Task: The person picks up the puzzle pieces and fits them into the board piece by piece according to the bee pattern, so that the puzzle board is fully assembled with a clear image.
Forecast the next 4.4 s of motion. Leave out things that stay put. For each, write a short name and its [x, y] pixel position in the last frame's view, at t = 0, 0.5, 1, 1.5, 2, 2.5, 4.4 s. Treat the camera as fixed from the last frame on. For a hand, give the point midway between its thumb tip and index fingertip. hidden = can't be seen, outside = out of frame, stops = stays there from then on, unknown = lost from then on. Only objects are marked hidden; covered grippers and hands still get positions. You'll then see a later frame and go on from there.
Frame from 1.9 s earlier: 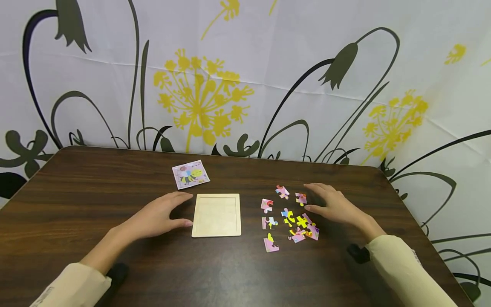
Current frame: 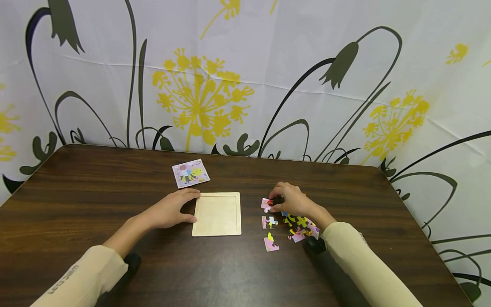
pink corner puzzle piece with red flower: [267, 205] [266, 203] [267, 203] [266, 201] [254, 200] [229, 202] [205, 201]
right hand: [259, 205] [259, 203] [259, 203] [259, 201] [248, 200] [225, 202] [199, 201]

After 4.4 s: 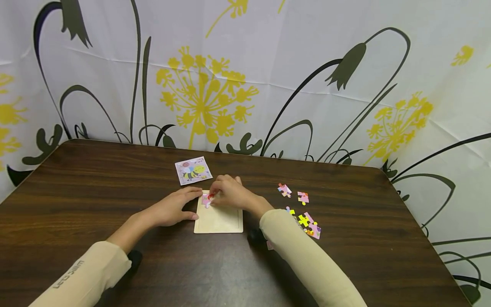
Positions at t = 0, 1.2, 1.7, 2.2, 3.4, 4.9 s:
right hand: [202, 200] [238, 188] [269, 187] [275, 192] [276, 194] [269, 190]

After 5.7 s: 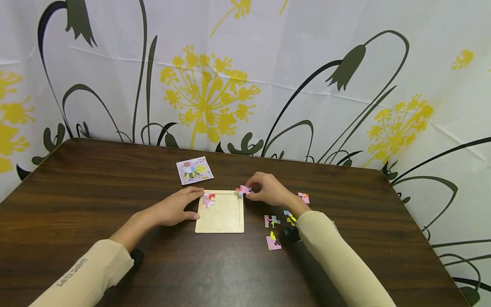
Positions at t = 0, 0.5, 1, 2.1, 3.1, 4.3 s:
pink edge puzzle piece with red and blue tabs: [244, 190] [226, 196] [220, 199] stops
right hand: [238, 192] [220, 197] [214, 198] [213, 200] [213, 200] [257, 188]

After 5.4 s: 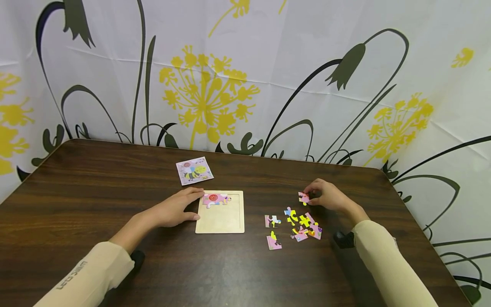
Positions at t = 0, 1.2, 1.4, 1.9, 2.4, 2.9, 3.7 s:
pink corner puzzle piece with yellow tab: [304, 198] [304, 197] [304, 197] [304, 197] [305, 196] [304, 196] [285, 190]
right hand: [296, 197] [295, 198] [296, 198] [296, 198] [297, 196] [296, 196] [277, 191]

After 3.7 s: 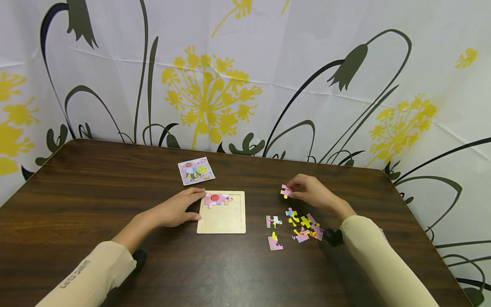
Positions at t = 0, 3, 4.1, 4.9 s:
pink corner puzzle piece with yellow tab: [286, 191] [235, 200] stops
right hand: [278, 191] [227, 200] [230, 199] [258, 213]

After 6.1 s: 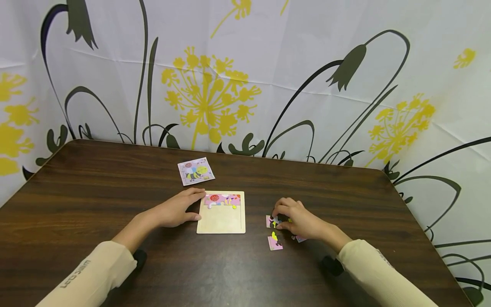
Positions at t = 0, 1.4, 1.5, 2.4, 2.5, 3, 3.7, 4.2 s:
pink edge puzzle piece with bee stripes: [273, 222] [266, 212] [263, 210] [238, 207] [235, 207] [218, 210] [211, 211] [211, 212]
right hand: [265, 223] [258, 212] [256, 211] [232, 206] [230, 206] [214, 208] [205, 211] [204, 212]

